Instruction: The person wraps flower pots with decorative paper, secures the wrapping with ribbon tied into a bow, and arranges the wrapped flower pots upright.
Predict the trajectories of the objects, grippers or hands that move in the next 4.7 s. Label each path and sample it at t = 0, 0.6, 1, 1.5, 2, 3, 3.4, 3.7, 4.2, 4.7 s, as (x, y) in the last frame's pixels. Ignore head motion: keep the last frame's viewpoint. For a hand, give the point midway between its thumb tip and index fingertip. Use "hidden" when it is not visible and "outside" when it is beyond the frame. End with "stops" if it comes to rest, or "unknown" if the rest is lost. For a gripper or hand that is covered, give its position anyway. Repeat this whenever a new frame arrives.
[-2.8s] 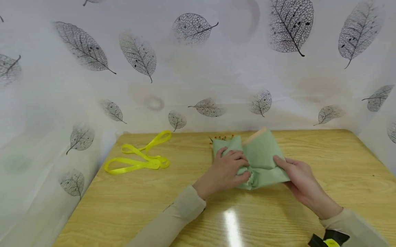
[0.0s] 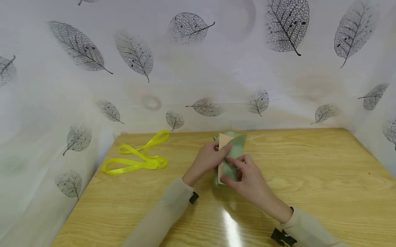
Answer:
left hand: (230, 150) (230, 152) (232, 151) (231, 150) (230, 150) (224, 159) (224, 163) (222, 164) (218, 162) (225, 167)
right hand: (224, 170) (251, 140) (249, 139) (245, 134) (237, 157) (232, 157) (232, 159) (239, 154) stops

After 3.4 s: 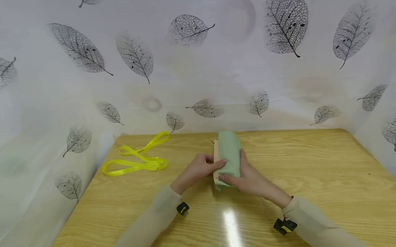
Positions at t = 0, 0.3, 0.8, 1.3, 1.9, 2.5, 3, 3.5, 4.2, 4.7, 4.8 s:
yellow ribbon: (140, 161) (140, 161) (140, 161) (140, 161) (140, 161) (140, 161) (140, 161) (140, 161) (140, 156) (163, 157) (162, 157)
left hand: (224, 164) (222, 165) (218, 163) (225, 168) (225, 171) (225, 176) (225, 174) (191, 156) (169, 166) (158, 133) (159, 134)
right hand: (232, 160) (239, 155) (236, 155) (238, 155) (229, 167) (227, 173) stops

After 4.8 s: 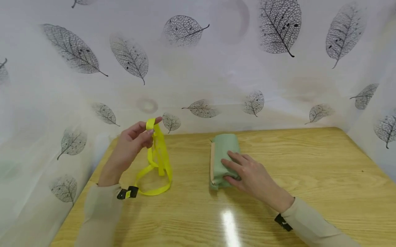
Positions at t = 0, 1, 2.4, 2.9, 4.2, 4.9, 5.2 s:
yellow ribbon: (158, 158) (159, 177) (146, 169) (167, 164) (155, 170) (158, 173) (158, 173)
left hand: (155, 135) (140, 173) (153, 136) (186, 133) (218, 159) (225, 173) (227, 172)
right hand: (223, 170) (223, 170) (223, 170) (223, 171) (222, 171) (227, 168) (234, 150)

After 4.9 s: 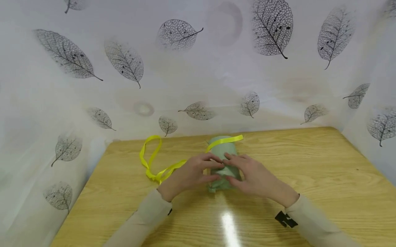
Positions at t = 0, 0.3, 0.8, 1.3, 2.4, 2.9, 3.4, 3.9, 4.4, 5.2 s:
yellow ribbon: (155, 177) (155, 177) (157, 177) (167, 164) hidden hidden (242, 148) (240, 148) (235, 137) (229, 130)
right hand: (224, 170) (230, 151) (225, 142) (212, 116) unknown

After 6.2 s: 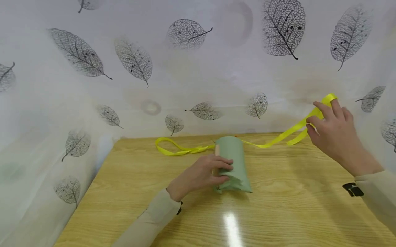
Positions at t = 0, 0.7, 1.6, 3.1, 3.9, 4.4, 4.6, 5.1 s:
flower pot wrapped in green paper: (233, 161) (232, 161) (230, 161) (214, 154) (210, 159) (213, 171) (215, 176) (208, 153)
yellow ribbon: (260, 145) (261, 141) (256, 150) (256, 150) (247, 145) (246, 135) (247, 138) (253, 145)
left hand: (230, 175) (231, 174) (221, 162) (203, 150) (197, 152) unknown
right hand: (311, 123) (319, 134) (233, 165) (231, 152) (253, 146) (255, 131) (258, 128) unknown

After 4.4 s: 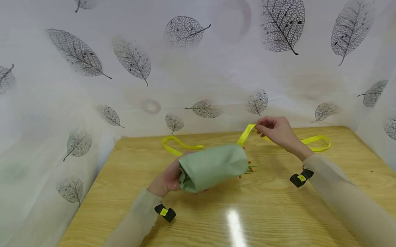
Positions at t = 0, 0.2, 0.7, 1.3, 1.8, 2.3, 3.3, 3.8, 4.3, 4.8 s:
flower pot wrapped in green paper: (213, 170) (215, 175) (208, 152) (219, 156) (235, 158) (238, 152) (232, 153) (229, 168) stops
yellow ribbon: (246, 133) (248, 135) (253, 143) (260, 153) (267, 151) (267, 151) (267, 152) (262, 157) stops

